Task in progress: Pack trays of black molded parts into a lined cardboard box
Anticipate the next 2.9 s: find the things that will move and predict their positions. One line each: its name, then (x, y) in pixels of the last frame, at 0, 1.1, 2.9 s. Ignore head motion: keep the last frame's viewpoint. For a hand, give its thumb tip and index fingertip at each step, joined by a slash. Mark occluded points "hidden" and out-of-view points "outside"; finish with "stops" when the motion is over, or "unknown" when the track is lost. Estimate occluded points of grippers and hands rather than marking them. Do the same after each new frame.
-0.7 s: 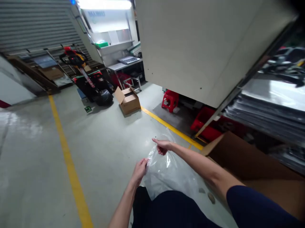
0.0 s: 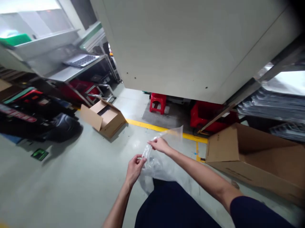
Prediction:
clear plastic liner bag: (161, 161) (87, 123) (41, 112)
left hand: (146, 158)/(144, 160) (54, 124)/(51, 126) outside
right hand: (147, 142)/(151, 149) (97, 100)/(98, 103) (59, 46)/(72, 52)

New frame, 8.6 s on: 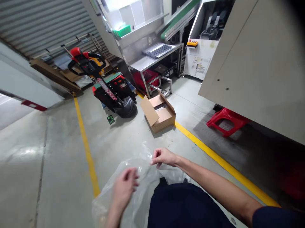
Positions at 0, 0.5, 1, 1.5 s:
clear plastic liner bag: (131, 187) (166, 168) (196, 152) (220, 148)
left hand: (134, 168)/(134, 172) (120, 162)/(117, 165) (193, 141)/(193, 143) (177, 138)/(170, 130)

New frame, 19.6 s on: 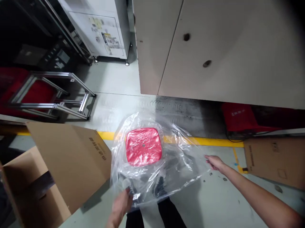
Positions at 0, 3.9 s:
clear plastic liner bag: (157, 161) (80, 196)
small open cardboard box: (52, 174) (13, 210)
left hand: (130, 196)/(130, 191) outside/(43, 224)
right hand: (205, 156)/(205, 160) outside

